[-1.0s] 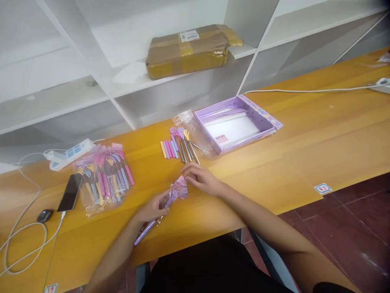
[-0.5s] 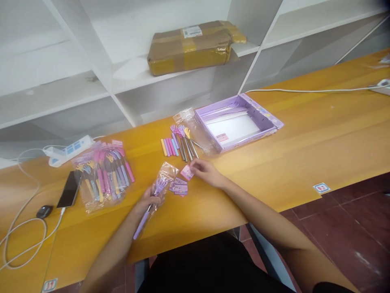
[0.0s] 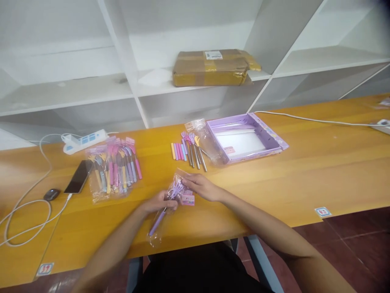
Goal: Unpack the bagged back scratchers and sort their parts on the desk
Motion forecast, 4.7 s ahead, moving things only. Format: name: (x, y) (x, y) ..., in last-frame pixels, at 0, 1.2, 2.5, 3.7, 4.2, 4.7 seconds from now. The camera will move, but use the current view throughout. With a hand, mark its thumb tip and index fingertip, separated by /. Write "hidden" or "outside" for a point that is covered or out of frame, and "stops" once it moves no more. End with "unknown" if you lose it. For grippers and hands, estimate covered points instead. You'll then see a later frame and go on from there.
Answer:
purple back scratcher with metal shaft: (169, 200) (180, 190) (205, 207) (208, 222) (217, 232) hidden
purple handle grip: (157, 223) (168, 201) (186, 203) (185, 213) (187, 216) (142, 177)
clear plastic bag: (166, 208) (209, 145) (207, 142) stops
left hand: (178, 204)/(180, 205) (179, 206)/(180, 212) (187, 205)/(184, 205) (187, 218)/(178, 214) (187, 221)/(180, 218) (148, 181)/(144, 186)
right hand: (185, 181)/(185, 189) (208, 132)/(209, 127) unknown

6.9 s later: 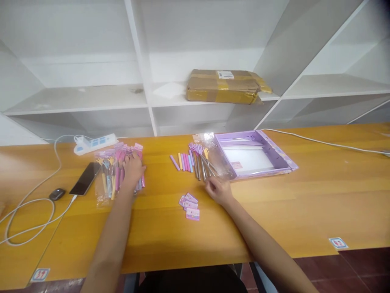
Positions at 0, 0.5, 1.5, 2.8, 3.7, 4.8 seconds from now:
pink back scratcher with metal shaft: (140, 161) (177, 208) (180, 214) (180, 214) (181, 215) (193, 199)
pink handle grip: (143, 179) (167, 238) (162, 230) (163, 229) (164, 228) (183, 212)
clear plastic bag: (141, 171) (169, 227) (171, 220) (172, 218) (173, 218) (204, 187)
pink label card: (138, 148) (188, 179) (197, 192) (201, 195) (202, 196) hidden
left hand: (143, 166)/(136, 153) (181, 215)/(189, 195) (179, 224)/(192, 217) (180, 225)/(194, 217) (181, 224)/(192, 215) (185, 222)/(198, 221)
right hand: (208, 181)/(206, 185) (200, 193)/(206, 174) (206, 193)/(200, 191) (206, 190)/(204, 193) (206, 192)/(207, 194) (210, 182)/(202, 184)

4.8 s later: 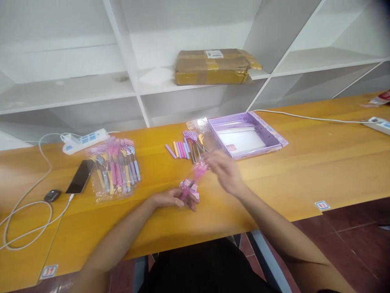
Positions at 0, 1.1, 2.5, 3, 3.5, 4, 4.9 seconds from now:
pink back scratcher with metal shaft: (191, 184) (190, 188) (191, 182) (212, 198) (223, 210) (301, 182) (199, 146)
pink handle grip: (182, 196) (183, 196) (183, 193) (197, 197) (200, 207) (154, 162) (167, 151)
clear plastic bag: (200, 169) (211, 140) stops
left hand: (185, 206)/(198, 203) (190, 204)/(193, 209) (189, 191)/(193, 202) (197, 199)/(193, 200) (200, 209)/(191, 210) (156, 163)/(156, 163) (170, 155)/(170, 149)
right hand: (206, 163)/(198, 167) (215, 128)/(215, 124) (199, 169)/(203, 181) (196, 193)/(207, 205) (205, 206)/(216, 219) (273, 175)/(274, 188) (197, 144)/(200, 140)

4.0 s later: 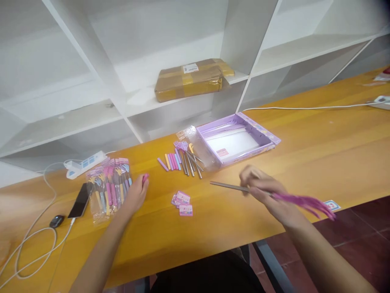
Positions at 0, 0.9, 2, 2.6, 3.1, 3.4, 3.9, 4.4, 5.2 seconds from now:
pink back scratcher with metal shaft: (268, 194) (187, 158) (184, 160) stops
pink handle grip: (145, 179) (160, 165) stops
blue back scratcher with metal shaft: (128, 173) (128, 173) (128, 173) (148, 184) (170, 197) (182, 200) (170, 204) (170, 202) (164, 197)
blue handle grip: (132, 189) (132, 189) (132, 189) (147, 198) (162, 208) (161, 219) (158, 225) (158, 221) (154, 216)
clear plastic bag: hidden (131, 182) (131, 182) (146, 193) (165, 205) (176, 204) (163, 214) (163, 209) (158, 202)
pink label card: hidden (123, 163) (123, 163) (152, 170) (183, 178) (200, 184) (181, 182) (182, 182) (185, 200)
left hand: (147, 180)/(147, 180) (163, 169)/(163, 163) (160, 169)/(161, 163) (132, 184)/(121, 179) (161, 209)/(165, 197) (178, 211)/(180, 203) (179, 193)/(182, 184) (179, 192)/(183, 182) (169, 188)/(175, 182)
right hand: (246, 185)/(254, 198) (187, 155)/(190, 150) (189, 147)/(194, 146) (210, 181)/(213, 186) (207, 192)/(207, 182) (196, 187)/(197, 184) (182, 182)/(181, 174) (186, 178)/(184, 179) (182, 194)/(186, 193)

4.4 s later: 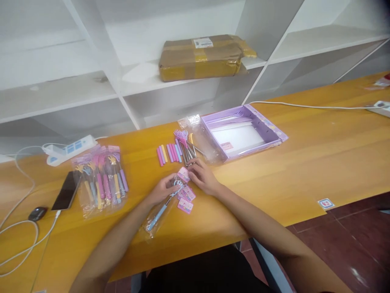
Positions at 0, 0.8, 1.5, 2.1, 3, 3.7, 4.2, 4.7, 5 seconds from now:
blue back scratcher with metal shaft: (171, 196) (164, 190) (180, 181) (179, 177) (202, 204) (204, 204) (192, 156) (188, 157) (189, 160)
blue handle grip: (158, 216) (153, 211) (174, 193) (174, 190) hidden (162, 193) (153, 157) stops
clear plastic bag: (165, 205) (160, 197) (187, 159) (207, 116) (199, 141) stops
pink label card: (184, 175) (187, 195) stops
left hand: (181, 186)/(184, 175) (171, 181)/(175, 174) (177, 204)/(181, 203) (177, 201)/(178, 200) (185, 200)/(182, 202) (154, 186)/(155, 191) (155, 165)/(151, 157) (116, 175)/(117, 170) (125, 174)/(114, 171)
right hand: (190, 171)/(187, 172) (185, 189)/(188, 186) (192, 150)/(193, 154) (210, 108)/(207, 104) (182, 202)/(191, 210) (202, 199)/(214, 213) (194, 152)/(197, 155) (186, 151)/(190, 146) (195, 162)/(198, 164)

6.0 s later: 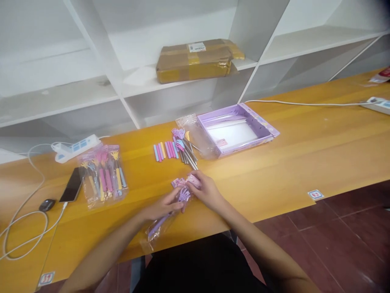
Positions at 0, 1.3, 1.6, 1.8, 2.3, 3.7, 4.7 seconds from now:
purple back scratcher with grip: (172, 208) (172, 219) (172, 219) (171, 217) (186, 217) (182, 208) (182, 208)
clear plastic bag: (166, 216) (175, 220) (173, 219) (171, 216) (262, 180) (197, 138) (191, 138)
pink label card: (193, 181) (208, 179) (184, 191) stops
left hand: (183, 203)/(188, 187) (186, 221)/(190, 220) (183, 218)/(186, 223) (183, 216)/(185, 222) (181, 229)/(187, 233) (180, 229)/(186, 229) (183, 220)/(173, 221)
right hand: (187, 183)/(187, 177) (206, 174)/(206, 180) (201, 180)/(194, 182) (194, 213)/(191, 213) (260, 182)/(242, 181) (194, 132)/(193, 131) (202, 206)/(203, 206)

